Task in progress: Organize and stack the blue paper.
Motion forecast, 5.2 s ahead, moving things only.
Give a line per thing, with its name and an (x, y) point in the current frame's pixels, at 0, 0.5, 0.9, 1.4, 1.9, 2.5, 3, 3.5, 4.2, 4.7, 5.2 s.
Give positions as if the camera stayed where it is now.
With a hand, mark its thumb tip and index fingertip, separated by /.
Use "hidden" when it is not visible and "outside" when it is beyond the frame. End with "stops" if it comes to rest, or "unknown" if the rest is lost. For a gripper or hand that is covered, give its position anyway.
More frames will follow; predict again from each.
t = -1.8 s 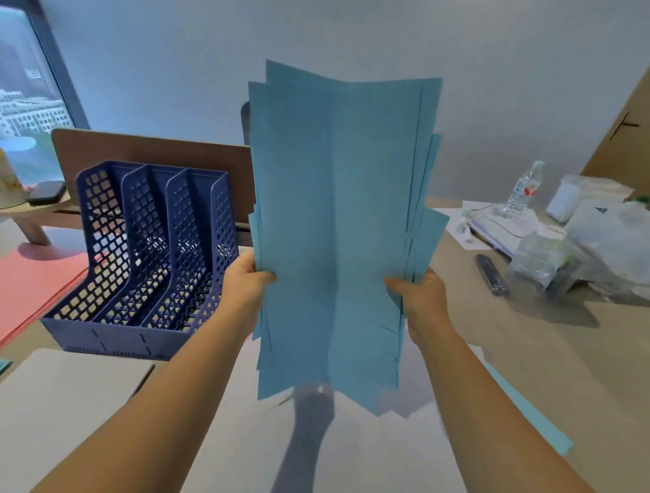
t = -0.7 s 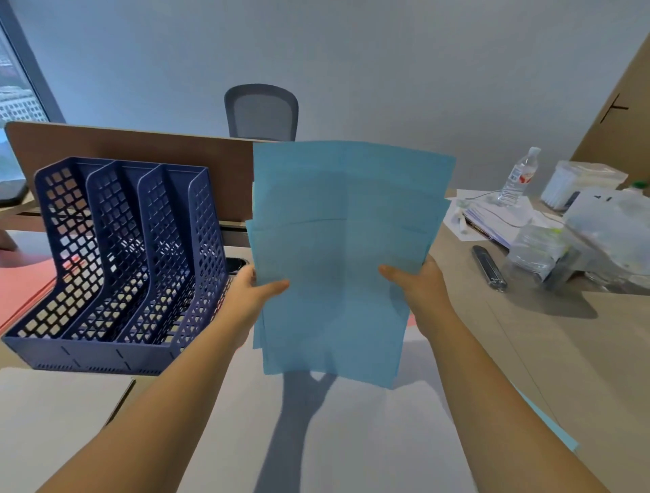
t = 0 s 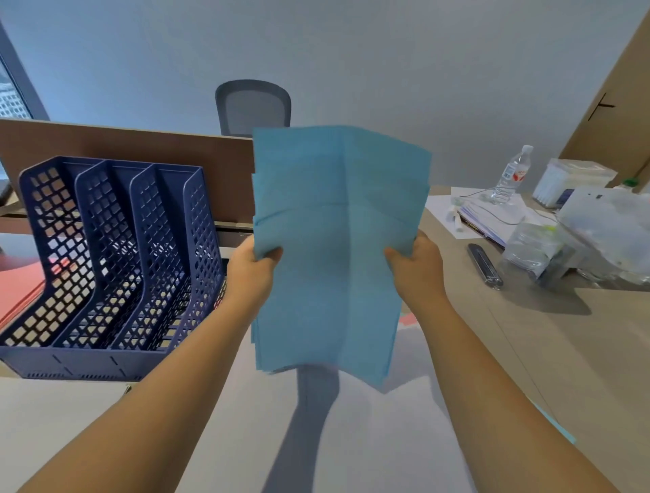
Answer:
stack of blue paper: (333, 252) (323, 255) (317, 258) (310, 263) (306, 272) (308, 267) (315, 271) (323, 273) (146, 316) outside outside
left hand: (276, 249)/(281, 228) (278, 271)/(276, 249) (280, 284)/(282, 265) (265, 273)/(265, 255) (270, 278)/(265, 255) (270, 264)/(270, 253) (288, 292)/(284, 272) (286, 315)/(285, 298) (87, 339)/(94, 328) outside outside
right hand: (390, 245)/(385, 225) (405, 204)/(400, 204) (396, 203)/(397, 224) (383, 233)/(391, 173) (379, 235)/(366, 183) (360, 244)/(361, 242) (347, 289)/(356, 275) (363, 313)/(363, 297) (248, 316)/(238, 289) outside outside

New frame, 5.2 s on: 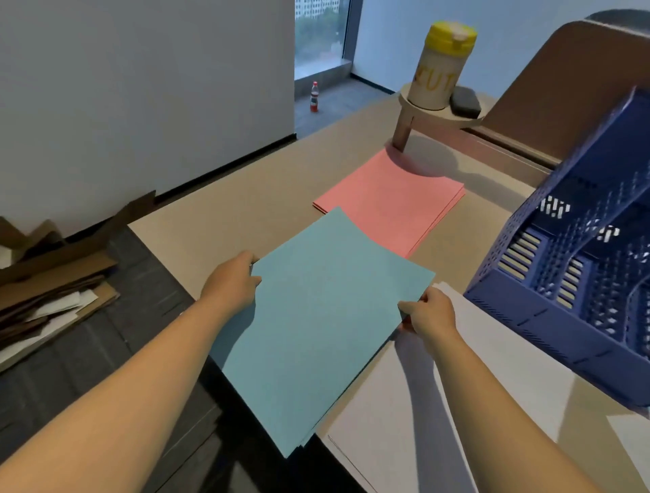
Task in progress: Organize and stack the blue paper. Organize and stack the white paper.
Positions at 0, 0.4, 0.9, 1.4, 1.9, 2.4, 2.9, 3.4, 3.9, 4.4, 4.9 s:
stack of blue paper: (317, 320) (315, 319) (377, 280) stops
stack of white paper: (634, 442) (634, 442) (634, 442) (634, 442) outside outside outside outside outside outside outside
left hand: (256, 271)/(256, 265) (255, 275)/(253, 259) (458, 322)/(451, 298) outside outside outside outside outside outside outside outside
right hand: (405, 312)/(405, 302) (402, 301)/(414, 284) (596, 399)/(595, 379) outside outside outside outside outside outside outside outside

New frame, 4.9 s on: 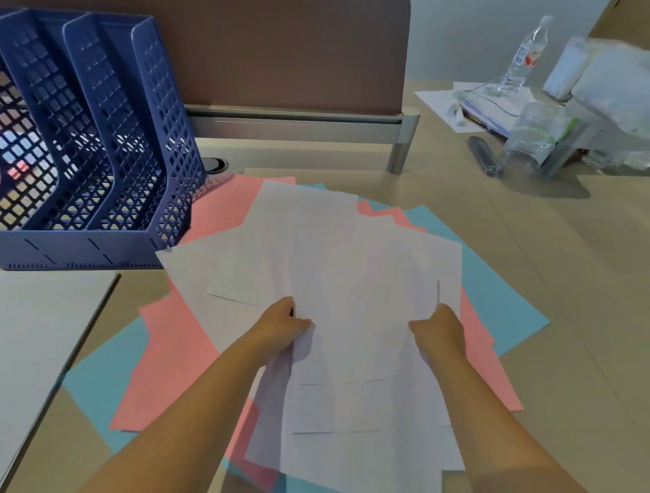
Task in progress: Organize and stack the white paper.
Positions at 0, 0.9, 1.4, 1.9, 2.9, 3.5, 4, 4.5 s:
stack of white paper: (345, 325) (323, 297) (310, 291) (334, 294) (328, 292) (338, 292) (335, 307) (330, 300)
left hand: (307, 320)/(301, 322) (230, 283)/(209, 267) (224, 252)/(218, 251) (278, 260)/(239, 245) (262, 280)/(228, 287) (247, 296)/(236, 296) (259, 295)/(256, 299) (251, 271)/(251, 276)
right hand: (417, 324)/(428, 315) (371, 272)/(375, 269) (351, 260)/(358, 253) (383, 266)/(424, 249) (393, 268)/(397, 269) (386, 265)/(376, 254) (380, 271)/(382, 265) (371, 255)/(367, 255)

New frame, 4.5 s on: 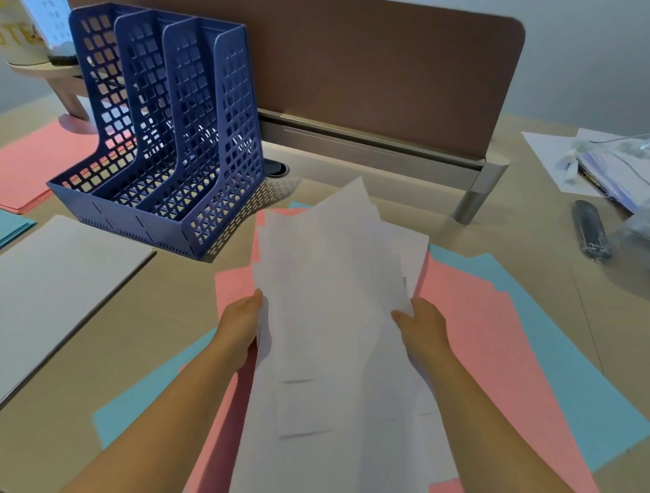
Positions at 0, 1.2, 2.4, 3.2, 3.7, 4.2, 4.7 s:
stack of white paper: (340, 341) (316, 348) (291, 340) (229, 238) (277, 66) (282, 149) (281, 116)
left hand: (262, 287)/(265, 290) (255, 313)/(245, 307) (244, 315)/(245, 304) (136, 222)/(138, 214) (190, 126)/(178, 91) (214, 124)/(208, 106) (225, 137)/(222, 120)
right hand: (395, 310)/(391, 308) (365, 308)/(369, 298) (333, 294)/(332, 290) (304, 246)/(307, 223) (351, 143)/(363, 99) (356, 137)/(364, 108) (344, 144)/(345, 134)

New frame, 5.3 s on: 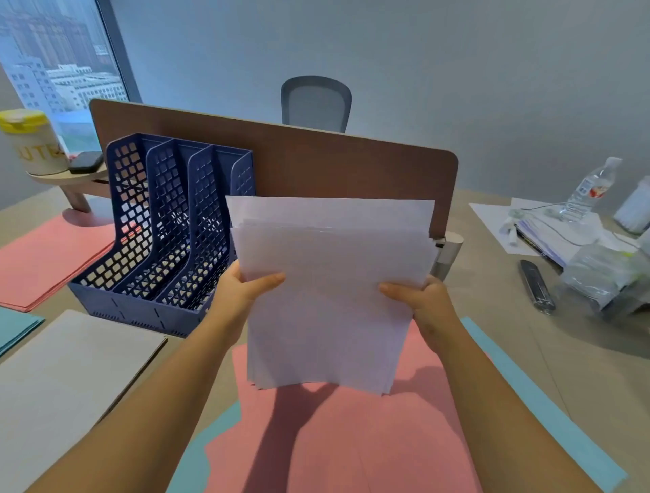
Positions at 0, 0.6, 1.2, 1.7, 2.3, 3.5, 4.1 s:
stack of white paper: (329, 293) (335, 280) (337, 281) (337, 278) (350, 273) outside outside
left hand: (287, 278)/(279, 255) (287, 263)/(284, 244) (297, 285)/(290, 263) (293, 274)/(291, 260) (312, 309)/(309, 292) outside outside
right hand: (376, 290)/(383, 273) (386, 268)/(385, 254) (403, 244)/(434, 184) (388, 260)/(393, 240) (378, 315)/(384, 301) (111, 397)/(88, 407) (137, 367)/(146, 362)

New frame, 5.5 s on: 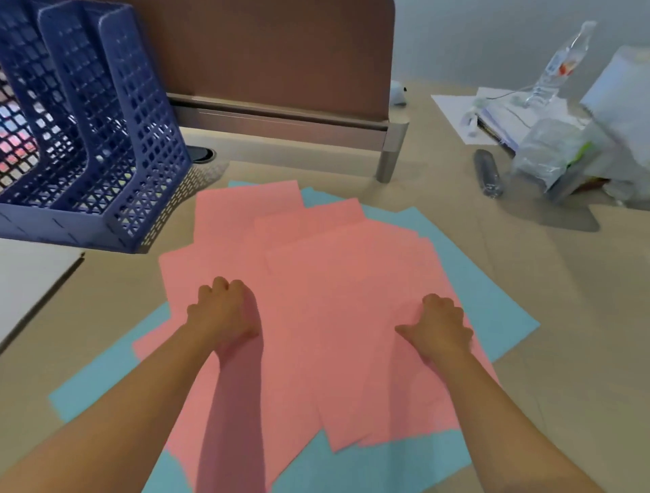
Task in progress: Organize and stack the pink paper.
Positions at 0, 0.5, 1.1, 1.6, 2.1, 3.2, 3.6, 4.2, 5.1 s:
stack of pink paper: (315, 325) (318, 316) (311, 324) (304, 327) (296, 338) (290, 318) (294, 329) (284, 322) (259, 300)
left hand: (250, 322)/(237, 294) (230, 290)/(228, 300) (262, 292)/(225, 277) (241, 307)/(216, 300) (226, 310)/(208, 318) (222, 312)/(223, 304) (241, 303)/(223, 292) (235, 287)/(204, 274) (189, 272)/(184, 267)
right hand: (397, 327)/(425, 307) (417, 297)/(423, 308) (367, 289)/(401, 274) (355, 297)/(372, 287) (394, 281)/(388, 280) (364, 314)/(364, 310) (385, 293)/(389, 282) (327, 276)/(342, 258) (336, 265)/(346, 255)

